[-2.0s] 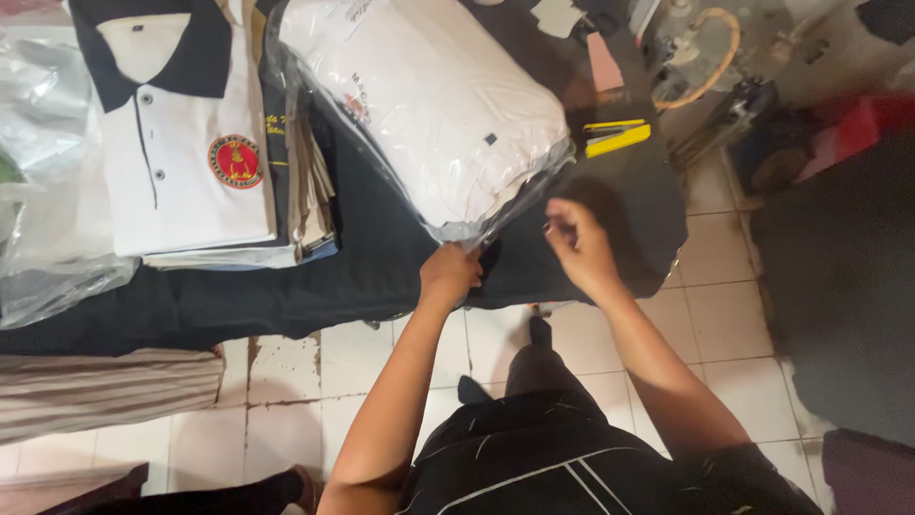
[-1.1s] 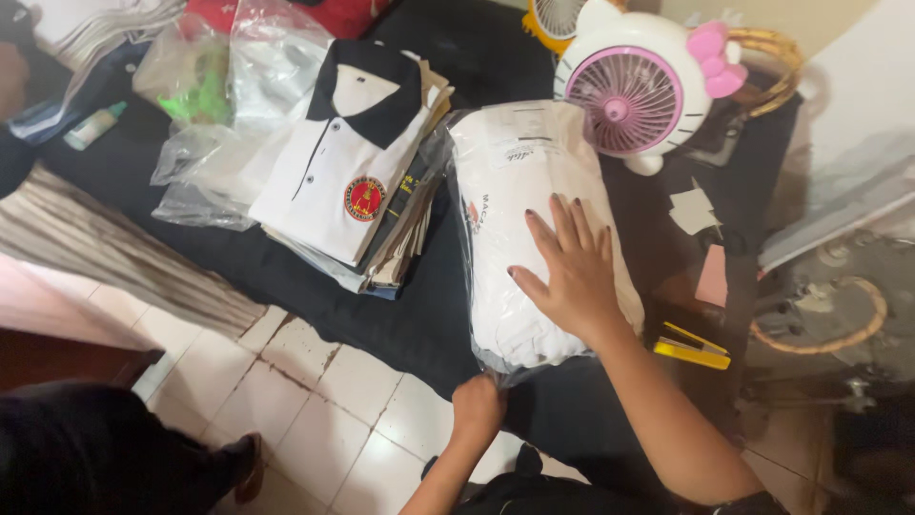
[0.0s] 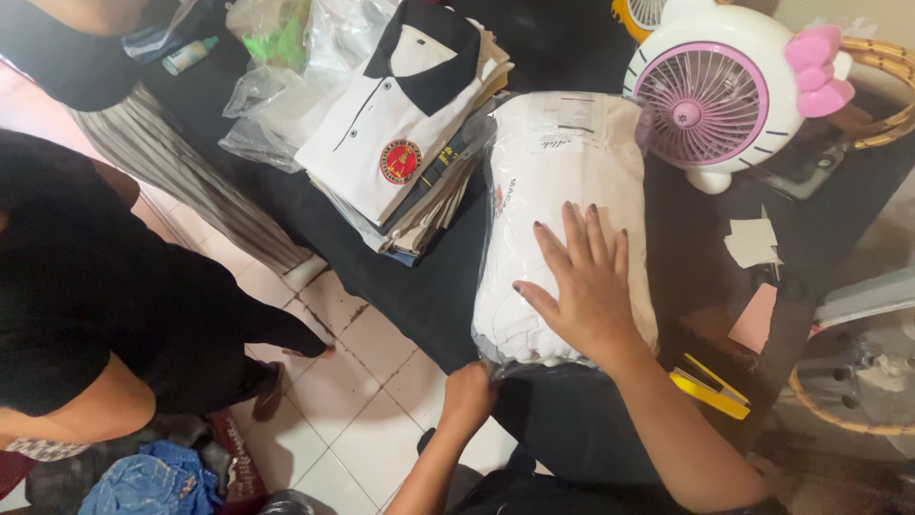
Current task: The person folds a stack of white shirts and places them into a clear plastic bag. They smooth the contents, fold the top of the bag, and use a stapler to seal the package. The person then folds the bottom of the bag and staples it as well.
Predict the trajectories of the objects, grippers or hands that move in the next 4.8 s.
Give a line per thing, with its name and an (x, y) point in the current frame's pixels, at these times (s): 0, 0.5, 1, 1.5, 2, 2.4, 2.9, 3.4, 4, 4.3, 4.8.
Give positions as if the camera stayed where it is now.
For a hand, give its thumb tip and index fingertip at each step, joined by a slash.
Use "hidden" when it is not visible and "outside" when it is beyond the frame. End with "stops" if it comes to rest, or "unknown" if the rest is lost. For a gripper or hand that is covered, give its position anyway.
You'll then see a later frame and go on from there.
clear plastic bag of folded shirts: (566, 229) (570, 238) (573, 224) (572, 237) (578, 249) (578, 251) (567, 255) (570, 245) (571, 233) (572, 234) (579, 231)
left hand: (496, 384)/(487, 379) (497, 391)/(485, 386) (497, 385)/(489, 377) (502, 387)/(490, 377) (503, 382)/(499, 397) (496, 389)/(488, 404) (472, 413)/(455, 426) (503, 384)/(503, 387) (524, 374)/(514, 379) (518, 371)/(520, 384) (501, 379)/(512, 384)
right hand: (519, 286)/(540, 226) (534, 299)/(551, 244) (533, 326)/(528, 282) (533, 391)/(515, 356) (532, 409)/(520, 396) (494, 381)/(469, 376) (492, 376)/(489, 392) (508, 366)/(505, 380) (494, 393)/(510, 387) (488, 401)/(489, 400) (493, 400)/(499, 394)

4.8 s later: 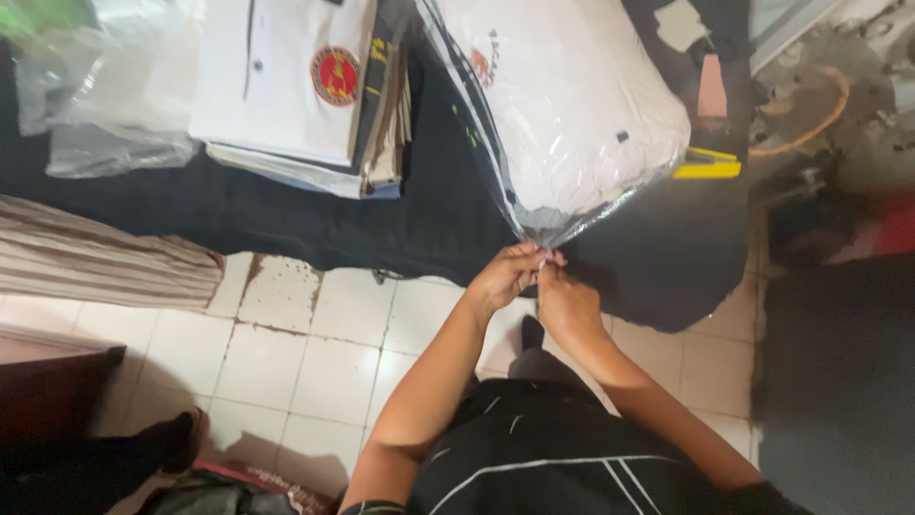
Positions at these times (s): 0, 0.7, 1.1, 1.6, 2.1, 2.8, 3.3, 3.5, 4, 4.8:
clear plastic bag of folded shirts: (553, 83) (558, 92) (566, 86) (557, 91) (552, 106) (561, 136) (561, 140) (564, 129) (558, 109) (550, 105)
left hand: (543, 262)/(552, 261) (552, 265)/(554, 261) (547, 263)/(547, 266) (536, 306)/(551, 318) (543, 275)/(545, 273) (558, 261)/(569, 264) (556, 264)/(570, 270) (559, 262)/(569, 262) (582, 279)/(582, 280) (581, 280)/(577, 271)
right hand: (550, 283)/(550, 275) (560, 251)/(529, 262) (561, 251)/(547, 259) (550, 253)/(549, 263) (578, 269)/(573, 263) (584, 296)/(578, 284) (609, 262)/(598, 262) (579, 255)/(562, 265) (587, 256)/(579, 273) (576, 253)/(575, 257)

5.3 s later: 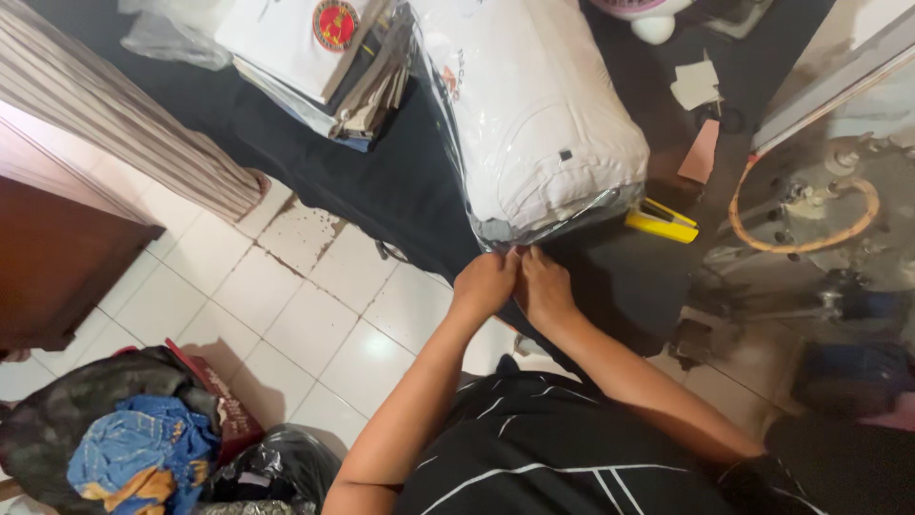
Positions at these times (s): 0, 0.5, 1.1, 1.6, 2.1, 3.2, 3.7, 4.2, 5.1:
clear plastic bag of folded shirts: (522, 100) (518, 108) (525, 118) (526, 118) (542, 117) (534, 107) (534, 110) (532, 115) (540, 130)
left hand: (518, 249)/(506, 270) (508, 258)/(512, 276) (520, 265)/(526, 273) (519, 275)/(516, 273) (511, 280)/(515, 280) (517, 266)/(513, 249) (513, 274)/(531, 246) (528, 265)/(523, 271) (522, 273)/(531, 271)
right hand: (518, 270)/(522, 263) (521, 288)/(523, 278) (561, 280)/(561, 278) (531, 260)/(513, 274) (519, 268)/(508, 276) (545, 252)/(549, 253) (535, 269)/(538, 261) (531, 279)/(540, 266) (556, 275)/(547, 274)

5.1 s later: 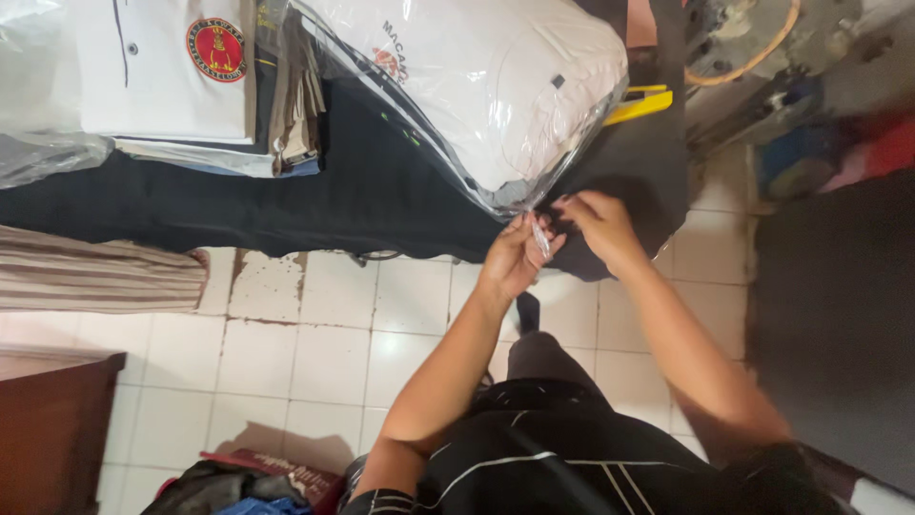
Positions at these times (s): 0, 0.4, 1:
clear plastic bag of folded shirts: (479, 69) (480, 61) (498, 39)
left hand: (530, 217)/(537, 212) (544, 224)/(550, 222) (545, 267)/(570, 268)
right hand: (567, 202)/(555, 206) (546, 211)/(532, 223) (531, 207)/(524, 209)

